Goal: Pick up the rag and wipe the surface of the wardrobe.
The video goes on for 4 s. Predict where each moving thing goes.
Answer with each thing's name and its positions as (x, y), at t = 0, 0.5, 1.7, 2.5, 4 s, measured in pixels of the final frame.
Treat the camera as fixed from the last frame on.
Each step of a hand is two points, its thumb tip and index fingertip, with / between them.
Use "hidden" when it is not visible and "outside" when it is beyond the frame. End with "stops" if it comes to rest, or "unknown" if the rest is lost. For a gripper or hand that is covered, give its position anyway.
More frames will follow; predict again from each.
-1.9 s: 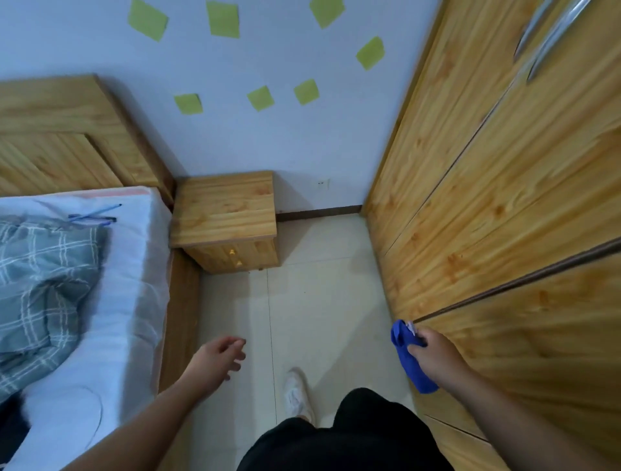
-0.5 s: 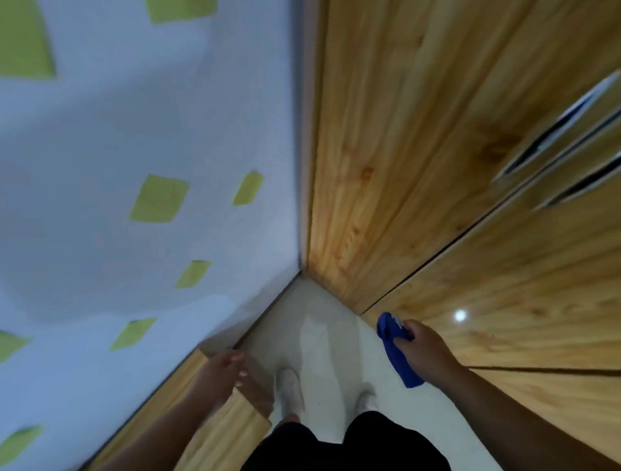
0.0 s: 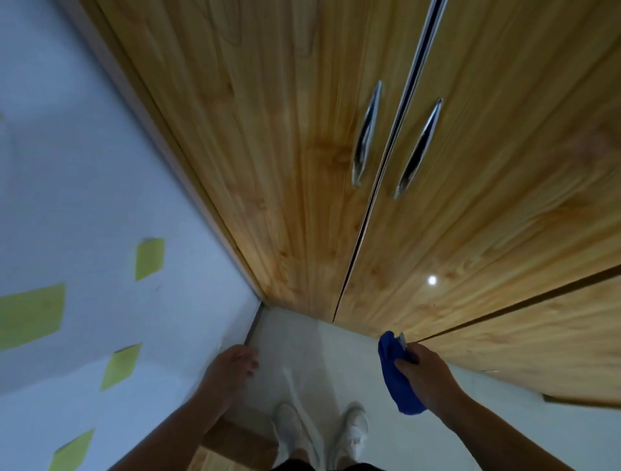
blue rag with white tag: (398, 374) (362, 279) hidden hidden hidden
left hand: (252, 357)/(257, 363) (237, 239)/(255, 244) unknown
right hand: (399, 366)/(402, 371) (360, 260)/(351, 257) unknown

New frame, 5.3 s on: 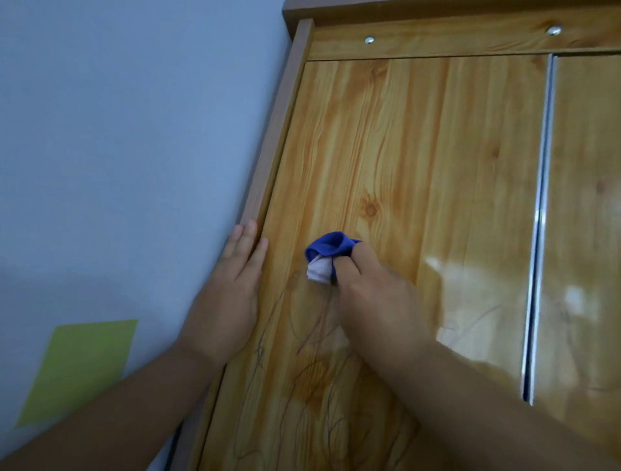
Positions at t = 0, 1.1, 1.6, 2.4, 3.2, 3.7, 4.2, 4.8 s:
blue rag with white tag: (330, 255) (304, 224) (246, 337) (277, 275) (343, 195) (248, 381) (273, 355) (226, 393)
left hand: (242, 277)/(258, 236) (236, 345)/(228, 296) (227, 357)/(216, 309) (224, 353)/(223, 309) (224, 351)/(221, 306) (231, 356)/(218, 310) (226, 350)/(221, 307) outside/(183, 439)
right hand: (364, 297)/(353, 288) (322, 244)/(318, 242) (265, 369)/(258, 372) (303, 311)/(291, 302) (363, 207)/(368, 208) (244, 403)/(251, 422) (305, 375)/(294, 374) (246, 437)/(236, 425)

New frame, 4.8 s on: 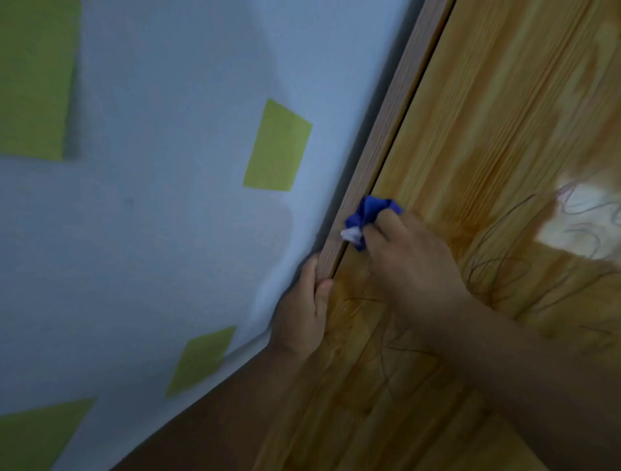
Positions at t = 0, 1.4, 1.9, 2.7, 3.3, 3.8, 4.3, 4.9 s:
blue rag with white tag: (370, 219) (367, 310) (424, 227) (491, 184) (410, 302) (602, 195) (539, 210) (555, 218)
left hand: (328, 277)/(320, 253) (334, 277)/(334, 236) (371, 253)/(381, 217) (368, 256)/(380, 220) (371, 254)/(379, 220) (431, 233)/(437, 196) (490, 189)/(508, 141) (485, 189)/(506, 141)
right hand: (387, 256)/(376, 247) (391, 348)/(380, 328) (446, 257)/(433, 236) (527, 206)/(507, 187) (424, 328)/(420, 334) outside/(616, 197) (564, 242)/(551, 233) (586, 242)/(555, 236)

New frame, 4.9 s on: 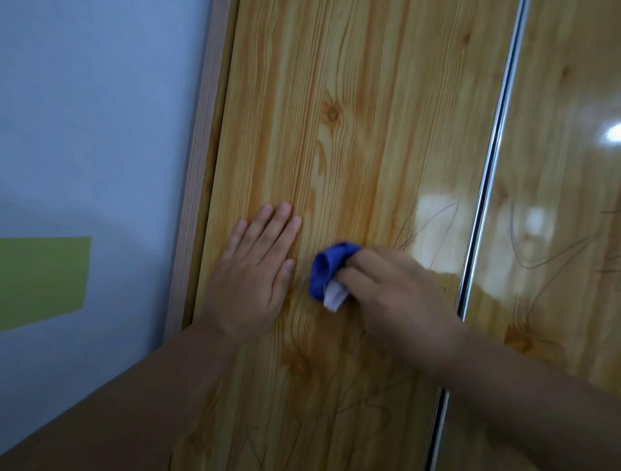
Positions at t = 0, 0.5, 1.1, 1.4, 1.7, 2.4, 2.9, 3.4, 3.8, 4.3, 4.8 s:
blue rag with white tag: (333, 272) (334, 271) (361, 283) (416, 173) (357, 283) (443, 169) (341, 369) (385, 292) (428, 227) (369, 412) (426, 256)
left hand: (286, 255)/(290, 214) (286, 255)/(290, 214) (285, 256)/(291, 214) (284, 257)/(290, 215) (284, 257)/(289, 215) (344, 241)/(342, 195) (339, 242)/(338, 195) stops
right hand: (353, 288)/(339, 285) (353, 294)/(343, 282) (384, 297)/(368, 282) (448, 185)/(431, 178) (377, 300)/(365, 288) (466, 198)/(454, 181) (352, 395)/(348, 388) (419, 307)/(404, 304) (467, 249)/(457, 249) (390, 430)/(387, 431) (462, 277)/(452, 275)

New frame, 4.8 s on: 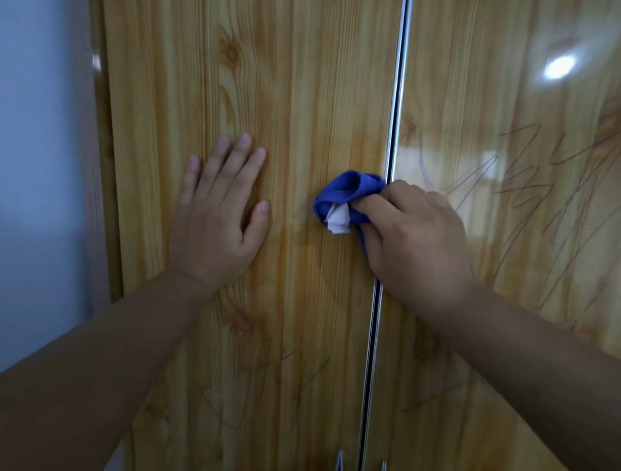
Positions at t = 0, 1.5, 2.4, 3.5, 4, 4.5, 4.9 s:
blue rag with white tag: (346, 199) (185, 360) (176, 324) (245, 306) (272, 364) (274, 385) (274, 450)
left hand: (257, 196)/(250, 145) (172, 427)/(153, 381) (209, 453)/(154, 383) (207, 448)/(153, 381) (214, 458)/(161, 382) (233, 391)/(216, 345) (232, 390)/(220, 348)
right hand: (380, 215)/(371, 214) (210, 368)/(199, 352) (193, 333)/(191, 324) (264, 326)/(254, 314) (295, 386)/(278, 367) (300, 388)/(289, 392) (296, 451)/(290, 457)

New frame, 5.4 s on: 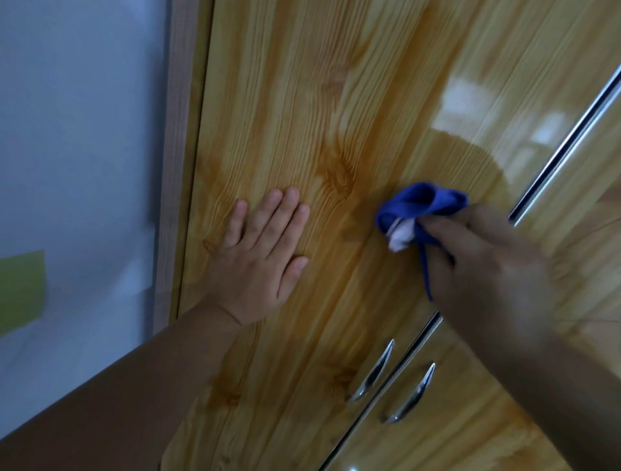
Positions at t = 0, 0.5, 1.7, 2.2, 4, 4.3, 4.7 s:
blue rag with white tag: (417, 214) (326, 314) (219, 268) (186, 308) outside hidden hidden
left hand: (302, 252)/(300, 202) (301, 253)/(298, 201) (239, 344)/(156, 307) (235, 343)/(161, 307) outside unknown
right hand: (441, 233)/(427, 221) (347, 323)/(341, 326) (246, 285)/(241, 276) (211, 333)/(203, 316) outside unknown

